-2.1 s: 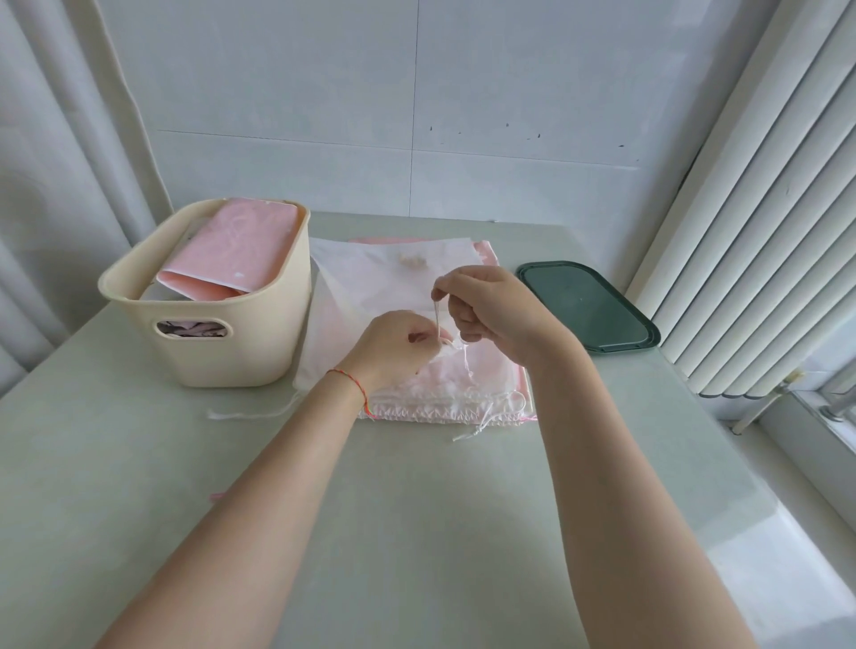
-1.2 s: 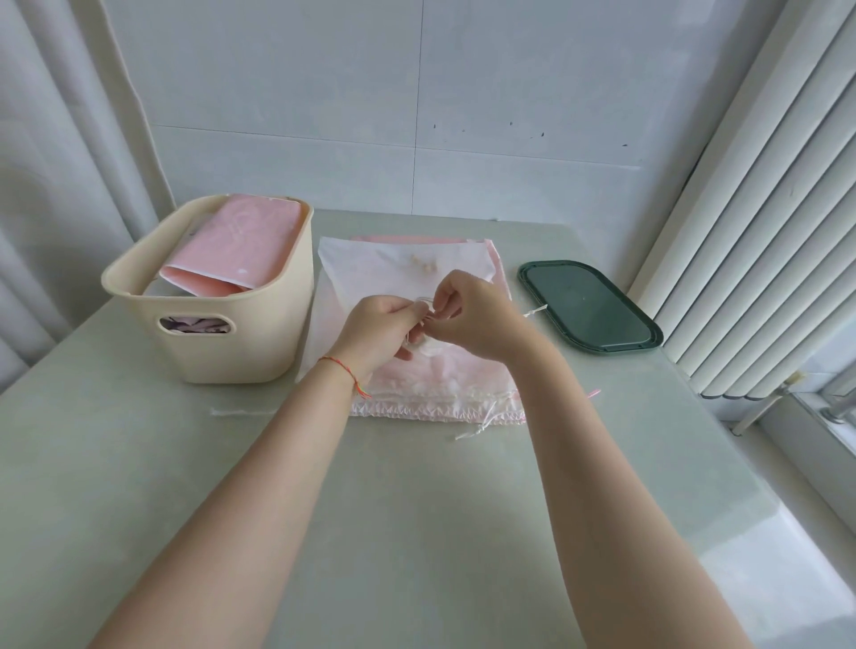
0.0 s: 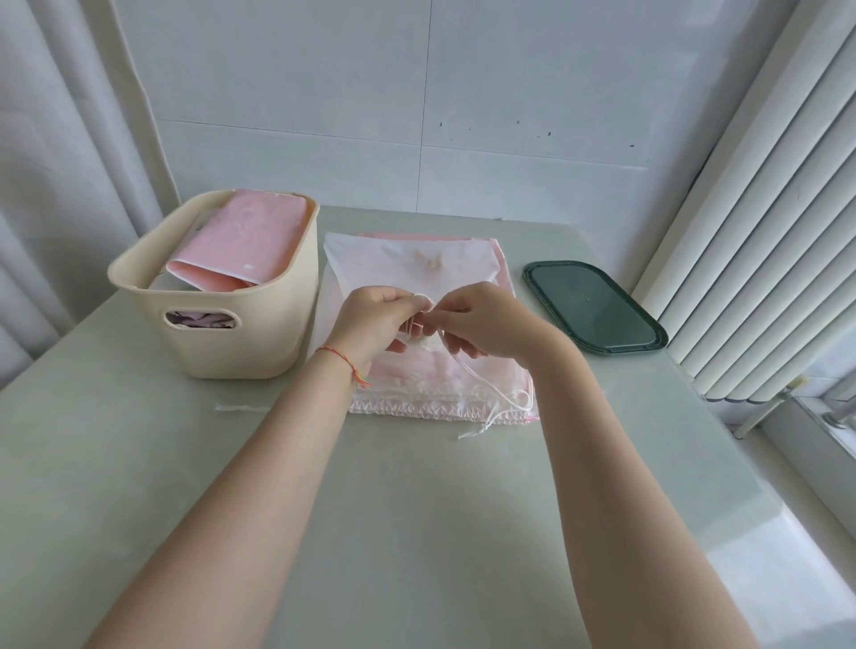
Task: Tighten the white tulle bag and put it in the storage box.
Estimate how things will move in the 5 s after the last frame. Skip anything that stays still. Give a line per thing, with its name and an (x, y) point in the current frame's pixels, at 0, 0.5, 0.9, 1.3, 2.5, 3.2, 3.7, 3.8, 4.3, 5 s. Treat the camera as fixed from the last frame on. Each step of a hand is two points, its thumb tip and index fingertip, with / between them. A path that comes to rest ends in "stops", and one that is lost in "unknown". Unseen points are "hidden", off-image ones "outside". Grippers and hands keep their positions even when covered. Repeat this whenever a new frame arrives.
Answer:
left hand: (425, 301)/(429, 313) (430, 314)/(431, 300) (422, 311)/(426, 301) (422, 305)/(427, 301) (407, 293)/(418, 297) (402, 301)/(411, 309) (397, 283)/(404, 273) (378, 271)/(389, 271) (408, 291)/(421, 276) (415, 309)/(392, 354)
right hand: (429, 313)/(436, 340) (445, 302)/(441, 316) (428, 313)/(428, 315) (440, 315)/(430, 335) (428, 313)/(435, 323) (510, 254)/(498, 253) (452, 317)/(447, 347) (453, 323)/(458, 348) (427, 310)/(448, 300) (512, 276)/(503, 255)

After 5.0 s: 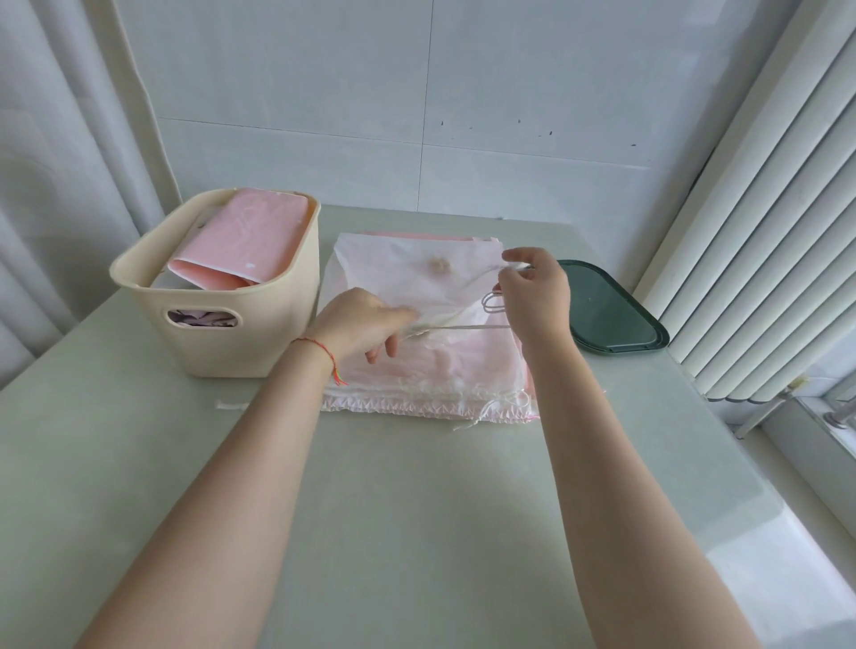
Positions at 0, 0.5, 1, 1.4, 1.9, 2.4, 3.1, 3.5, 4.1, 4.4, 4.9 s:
white tulle drawstring bag: (423, 288) (424, 285) (421, 278) (421, 280) (420, 282) (418, 274) (416, 285) (417, 291) (442, 284) (444, 268) (451, 272)
left hand: (416, 308)/(393, 353) (410, 339)/(379, 325) (425, 325)/(413, 343) (421, 332)/(413, 342) (416, 322)/(413, 341) (437, 301)/(445, 300) (452, 326)/(454, 330) (429, 301)/(447, 320) (404, 298)/(418, 309) (424, 296)/(413, 298) (418, 316)/(413, 315)
right hand: (514, 275)/(504, 254) (457, 322)/(469, 322) (469, 306)/(473, 312) (461, 306)/(461, 311) (465, 307)/(471, 317) (441, 307)/(449, 317) (439, 302)/(457, 324) (469, 282)/(449, 273) (458, 309)/(460, 306) (428, 319)/(436, 295) (422, 314)/(432, 301)

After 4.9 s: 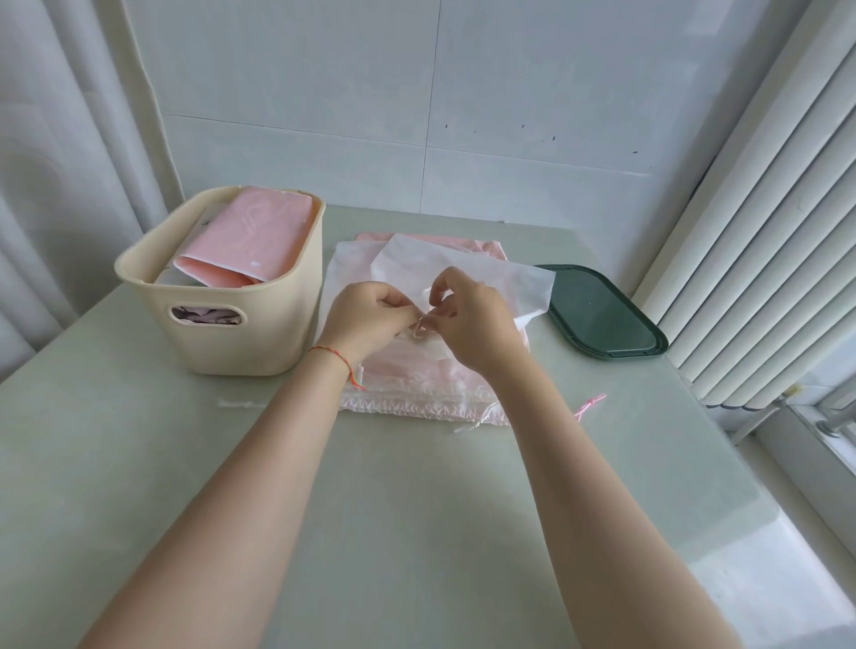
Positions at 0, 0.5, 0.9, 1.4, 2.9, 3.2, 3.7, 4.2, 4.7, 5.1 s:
white tulle drawstring bag: (455, 274) (459, 274) (470, 279) (507, 299) (509, 296) (504, 293) (504, 296) (448, 336) (437, 335) (439, 336)
left hand: (421, 318)/(416, 317) (435, 314)/(418, 329) (420, 319)/(411, 322) (404, 296)/(413, 294) (402, 281)/(390, 308) (408, 266)/(415, 273) (408, 270)/(413, 277) (434, 292)/(426, 295) (380, 319)/(368, 342) (375, 333)/(373, 315)
right hand: (425, 315)/(435, 303) (432, 307)/(432, 305) (437, 307)/(433, 311) (439, 316)/(439, 324) (463, 307)/(459, 311) (466, 298)/(473, 327) (429, 295)/(462, 332) (468, 345)/(490, 360) (487, 323)/(516, 344) (495, 350)/(503, 338)

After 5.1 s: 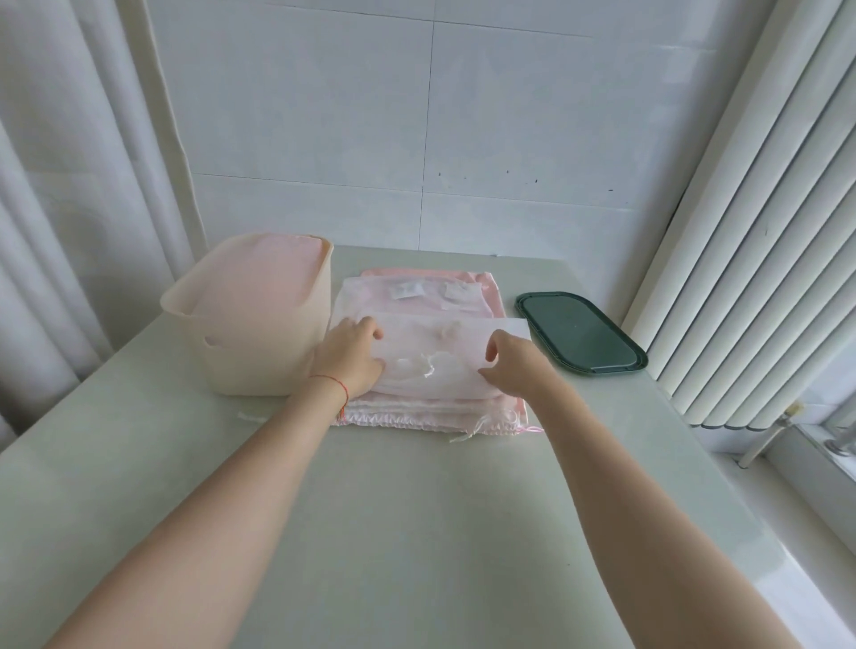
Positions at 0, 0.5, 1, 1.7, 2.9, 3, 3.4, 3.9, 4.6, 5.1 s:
white tulle drawstring bag: (435, 357) (443, 354) (446, 362) (435, 358) (449, 358) (446, 358) (466, 357) (352, 240) (241, 268) (245, 261)
left hand: (378, 356)/(375, 340) (433, 383)/(440, 351) (434, 361)/(425, 340) (420, 343)/(425, 351) (438, 348)/(423, 324) (439, 349)/(425, 327) (438, 339)/(424, 308) (238, 241)/(229, 239) (248, 310)/(274, 271) (259, 329)/(270, 291)
right hand: (486, 369)/(493, 358) (432, 382)/(442, 355) (467, 367)/(488, 378) (447, 374)/(466, 362) (480, 339)/(483, 324) (473, 328)/(468, 321) (438, 337)/(463, 338) (383, 234)/(372, 226) (278, 299)/(278, 261) (267, 323)/(268, 303)

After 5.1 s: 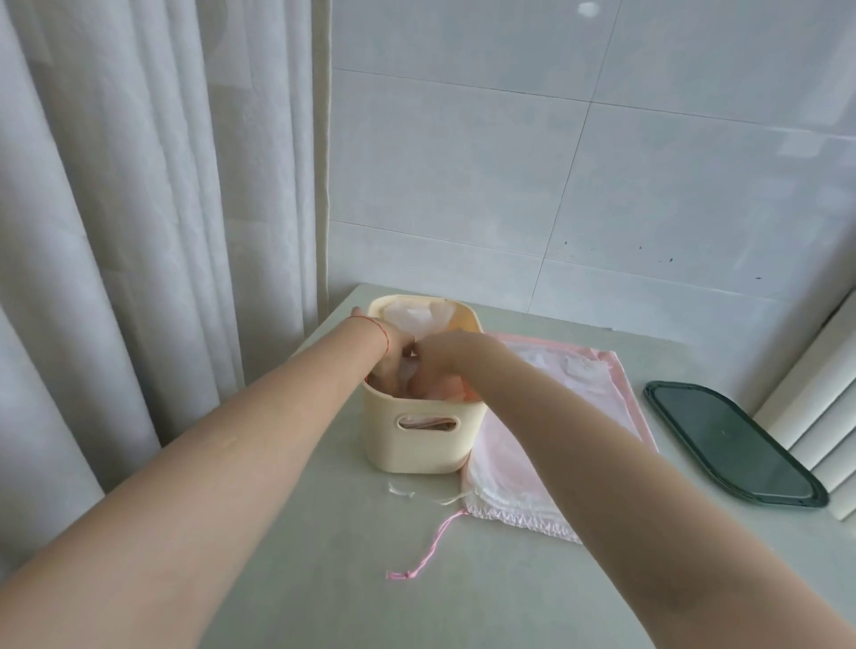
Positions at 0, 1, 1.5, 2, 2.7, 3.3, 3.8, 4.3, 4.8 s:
white tulle drawstring bag: (416, 335) (421, 356) (420, 369) (411, 374) (421, 335) stops
white tulle drawstring bag: (535, 442) (535, 442) (535, 442) (535, 442) (535, 442) (553, 427) (569, 412) (567, 405) (569, 391)
left hand: (404, 396)/(410, 354) (415, 358)/(408, 365) (422, 358)/(405, 305) (398, 352)/(400, 371) (530, 351)/(546, 367) (479, 427)/(469, 403) (512, 421)/(504, 457) (492, 406)/(481, 439) (475, 371)/(484, 393)
right hand: (411, 391)/(407, 365) (433, 306)/(424, 277) (416, 331)/(413, 329) (406, 405)/(404, 370) (490, 412)/(468, 427) (528, 516)/(534, 493) (553, 436)/(559, 440) (650, 458)/(656, 449) (665, 423)/(671, 449)

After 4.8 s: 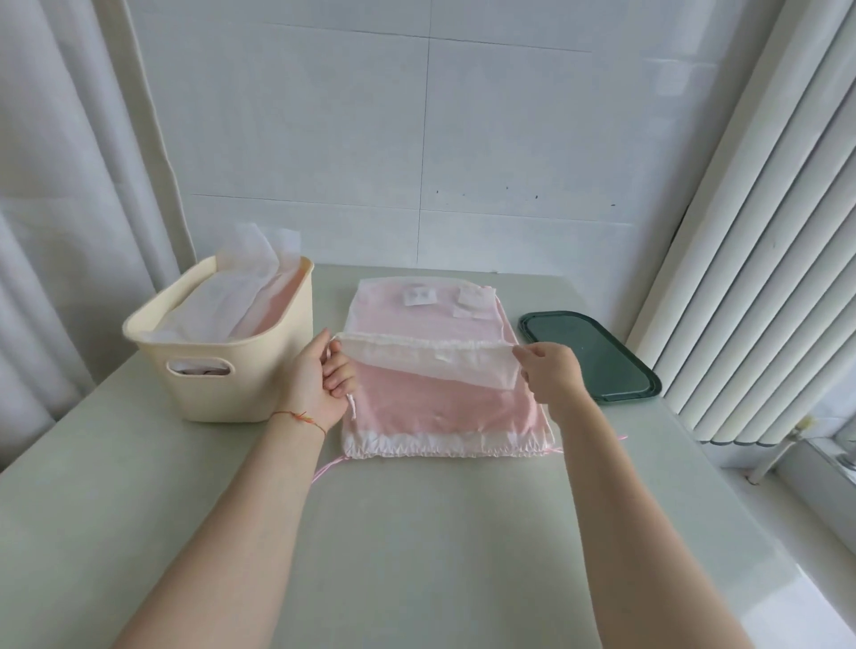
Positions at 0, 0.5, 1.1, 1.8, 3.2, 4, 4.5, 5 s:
white tulle drawstring bag: (428, 332) (431, 330) (434, 341) (435, 339) (434, 350) (431, 344) (434, 344) (428, 348)
left hand: (331, 328)/(337, 347) (330, 342)/(330, 348) (357, 330)/(364, 351) (403, 368)/(364, 379) (445, 378)/(440, 375) (438, 358)/(443, 367) (433, 361)/(439, 377) (443, 383)/(434, 401)
right hand: (518, 347)/(524, 369) (557, 334)/(578, 357) (516, 335)/(542, 359) (486, 361)/(529, 373) (507, 324)/(504, 329) (468, 390)/(464, 381) (468, 396)/(486, 387) (464, 323)/(460, 337)

